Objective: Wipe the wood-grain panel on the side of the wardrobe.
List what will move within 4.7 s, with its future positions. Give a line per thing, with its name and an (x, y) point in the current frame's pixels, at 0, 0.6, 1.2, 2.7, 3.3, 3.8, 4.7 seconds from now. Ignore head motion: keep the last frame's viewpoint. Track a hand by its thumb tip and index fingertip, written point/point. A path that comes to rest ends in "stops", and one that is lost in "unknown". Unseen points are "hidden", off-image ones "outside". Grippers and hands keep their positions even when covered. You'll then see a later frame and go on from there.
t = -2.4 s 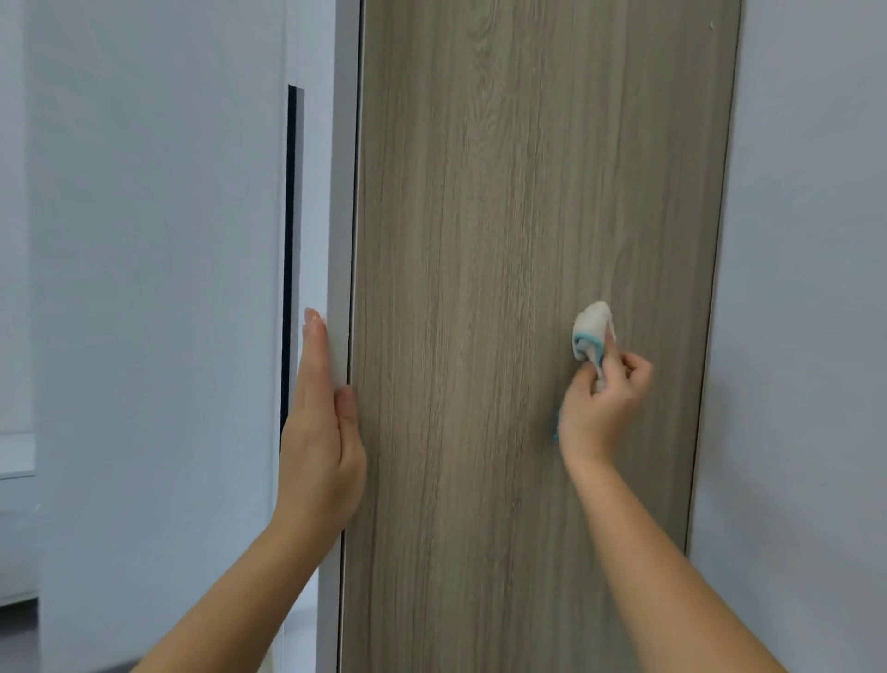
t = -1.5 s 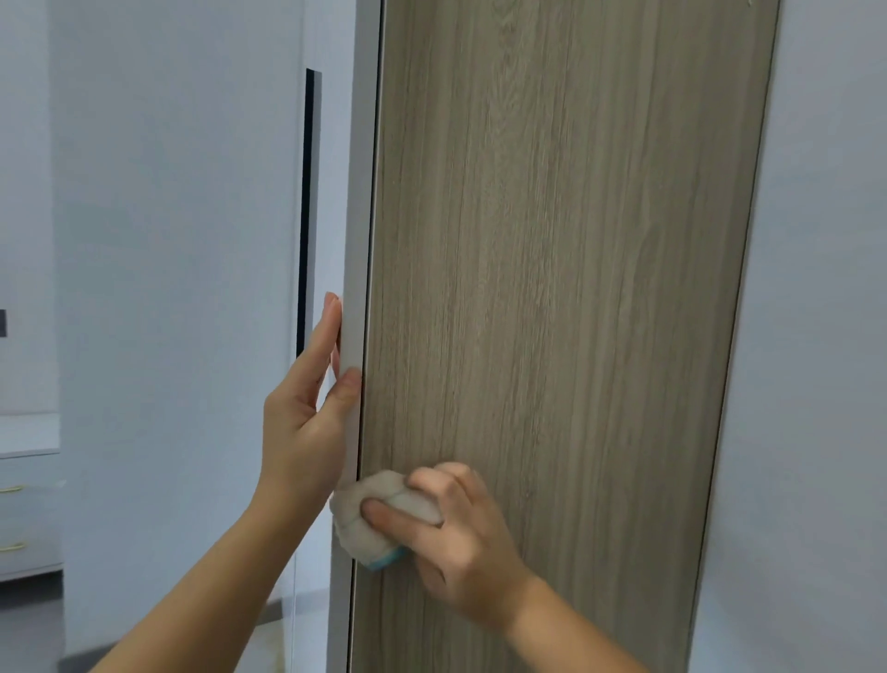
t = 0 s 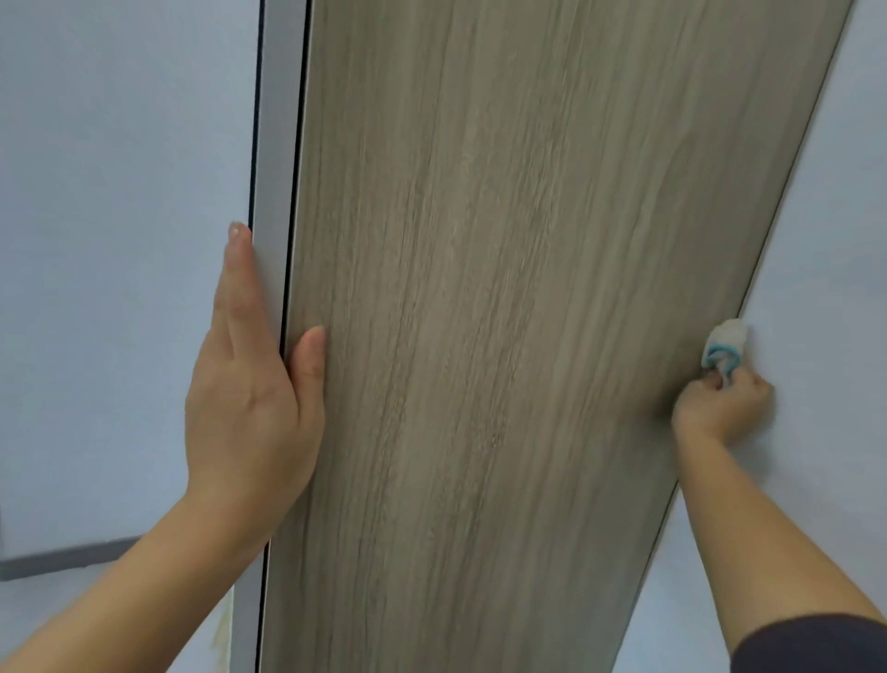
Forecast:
white cloth with blue trim: (725, 348) (402, 457) (651, 425) (545, 509) (669, 492) (442, 560) (611, 566)
left hand: (313, 327)/(237, 234) (275, 337)/(236, 235) (297, 435)/(230, 342) (276, 534)/(231, 457) (277, 533)/(228, 463) (275, 539)/(236, 466) (268, 604)/(225, 535)
right hand: (713, 382)/(716, 377) (422, 484)/(416, 440) (649, 464)/(658, 433) (548, 547)/(556, 504) (660, 519)/(678, 494) (439, 605)/(460, 554) (609, 594)/(618, 571)

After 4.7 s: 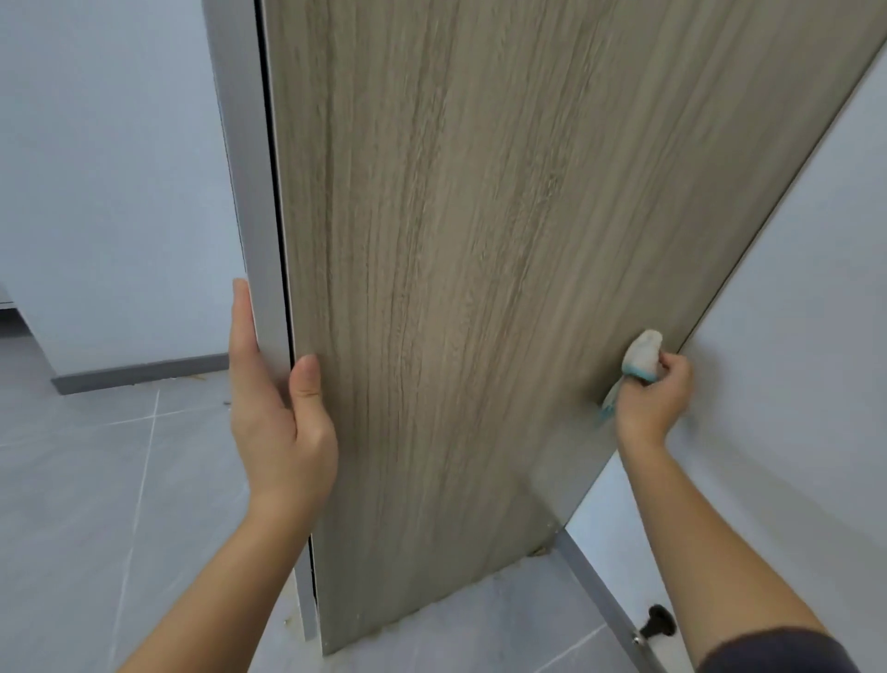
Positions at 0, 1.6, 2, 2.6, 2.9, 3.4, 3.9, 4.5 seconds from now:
white cloth with blue trim: (640, 359) (374, 492) (600, 421) (622, 421) (501, 468) (322, 543) (533, 473) (617, 449)
left hand: (300, 360)/(240, 290) (285, 438)/(263, 388) (290, 448)/(268, 402) (284, 447)/(260, 401) (286, 445)/(261, 396) (287, 445)/(266, 399) (293, 487)/(271, 445) (296, 493)/(284, 458)
right hand: (635, 383)/(647, 363) (394, 496)/(373, 476) (601, 433)/(607, 420) (613, 431)/(625, 426) (494, 482)/(505, 474) (303, 558)/(311, 548) (535, 488)/(537, 476) (611, 453)/(614, 450)

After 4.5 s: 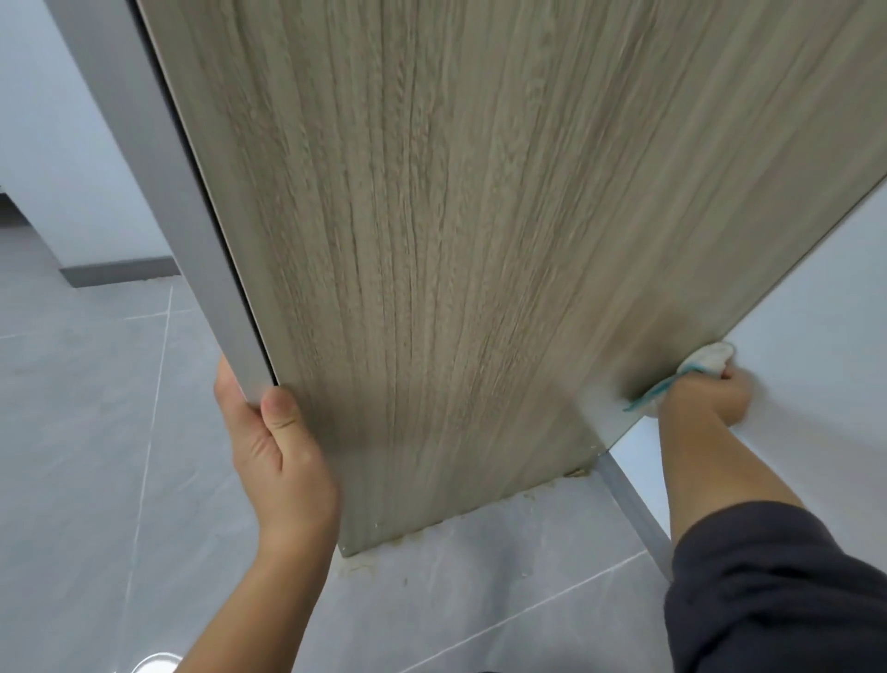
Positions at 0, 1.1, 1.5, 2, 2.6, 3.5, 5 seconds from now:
white cloth with blue trim: (703, 364) (375, 480) (345, 485) (376, 483) (375, 482) (378, 524) (373, 458)
left hand: (267, 392)/(242, 342) (263, 385)/(228, 327) (263, 386)/(233, 328) (283, 453)/(270, 413) (354, 501)/(354, 503) (360, 535)/(359, 537) (340, 459)/(343, 445)
right hand: (693, 369)/(699, 365) (375, 490)/(382, 492) (333, 510)/(333, 494) (358, 485)/(381, 475) (378, 480)/(387, 479) (395, 513)/(398, 515) (402, 442)/(417, 453)

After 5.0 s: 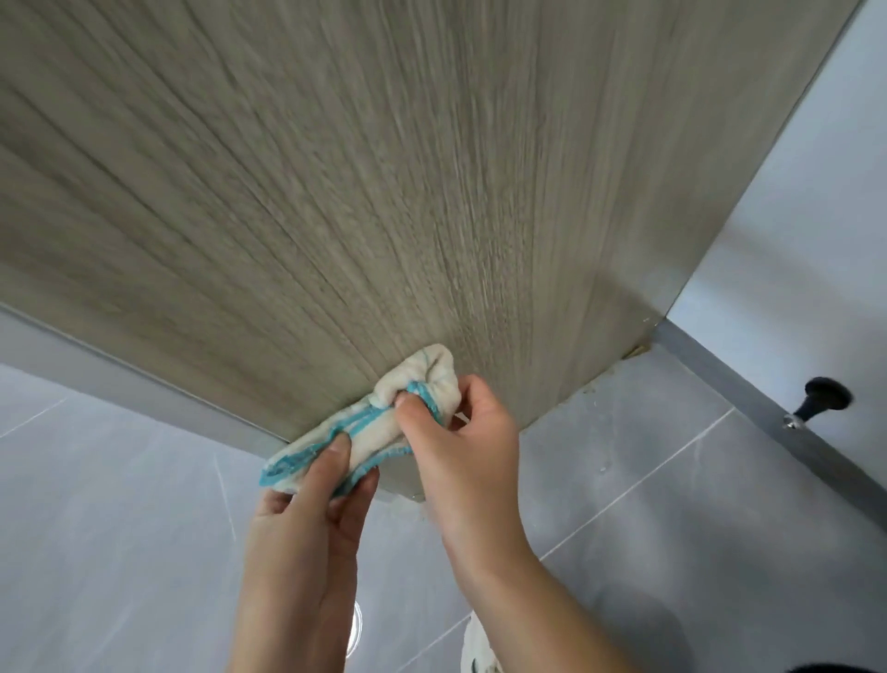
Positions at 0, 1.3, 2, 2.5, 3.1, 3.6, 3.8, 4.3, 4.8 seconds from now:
white cloth with blue trim: (370, 426) (516, 433) (513, 351) (532, 273) (584, 370) (577, 394) (584, 383) (645, 205) (666, 201)
left hand: (335, 439)/(337, 421) (496, 443)/(496, 441) (493, 367)/(482, 362) (499, 306)/(491, 299) (576, 380)/(561, 386) (560, 413)/(557, 416) (574, 391)/(578, 400) (617, 234)/(608, 245) (635, 226)/(624, 244)
right hand: (396, 399)/(414, 406) (523, 423)/(531, 421) (534, 325)/(552, 325) (560, 229)/(593, 250) (606, 352)/(610, 358) (594, 379)/(599, 383) (599, 366)/(603, 368) (681, 165)/(704, 176) (709, 158)/(731, 171)

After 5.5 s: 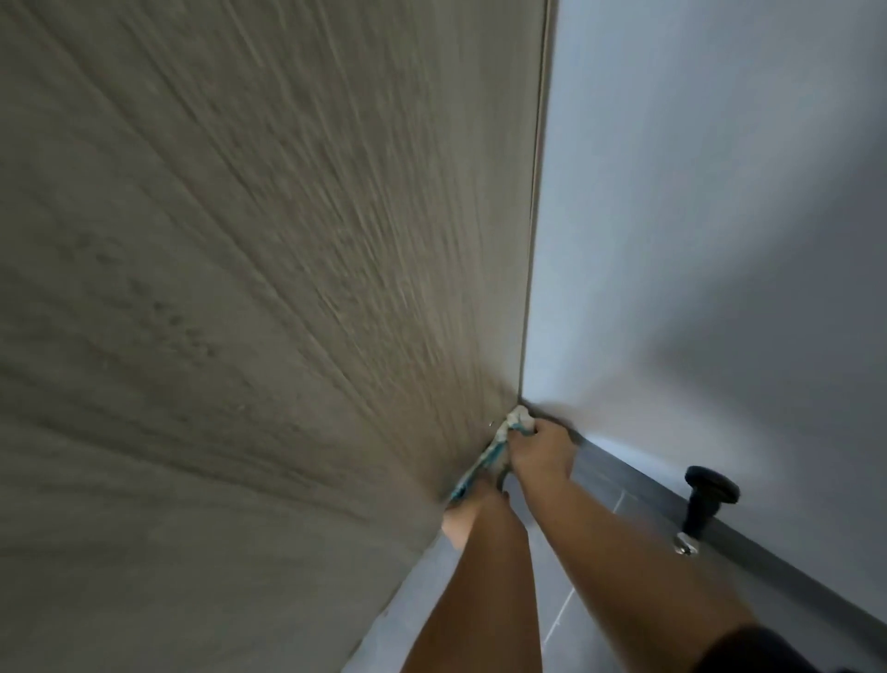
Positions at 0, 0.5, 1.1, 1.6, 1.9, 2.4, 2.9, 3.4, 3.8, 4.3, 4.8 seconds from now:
white cloth with blue trim: (496, 451) (492, 446) (423, 112) (490, 419) (494, 460) (478, 434) hidden hidden hidden hidden hidden
right hand: (518, 429)/(518, 432) (510, 422)/(504, 424) outside (511, 397)/(518, 401) (514, 437)/(511, 444) (500, 409)/(503, 417) unknown

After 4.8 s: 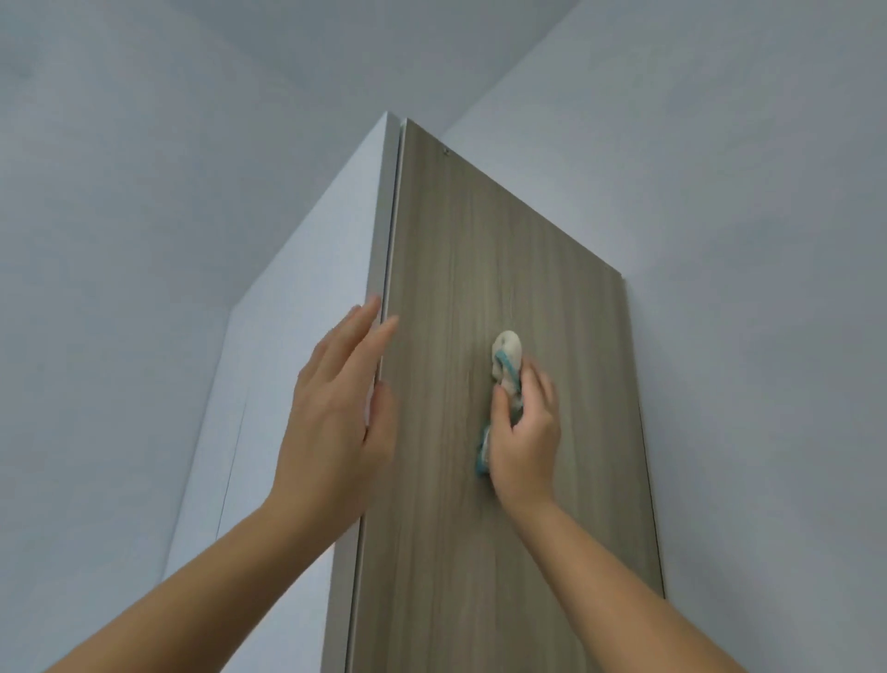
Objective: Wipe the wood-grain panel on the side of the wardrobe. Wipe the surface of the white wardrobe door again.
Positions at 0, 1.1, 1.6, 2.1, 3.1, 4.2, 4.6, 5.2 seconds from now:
white cloth with blue trim: (504, 377) (408, 414) (351, 427) (367, 147) (288, 263) (262, 319) (216, 541) (302, 232)
left hand: (378, 377)/(394, 311) (354, 342)/(348, 289) (281, 412)/(288, 366) (261, 364)/(275, 323) (227, 370)/(230, 340) (240, 393)/(254, 363) (221, 418)/(242, 387) (235, 383)/(260, 347)
right hand: (498, 389)/(515, 359) (434, 429)/(409, 395) (388, 434)/(352, 405) (393, 143)/(375, 145) (270, 277)/(261, 277) (263, 320)/(265, 315) (216, 538)/(220, 540) (304, 234)/(303, 225)

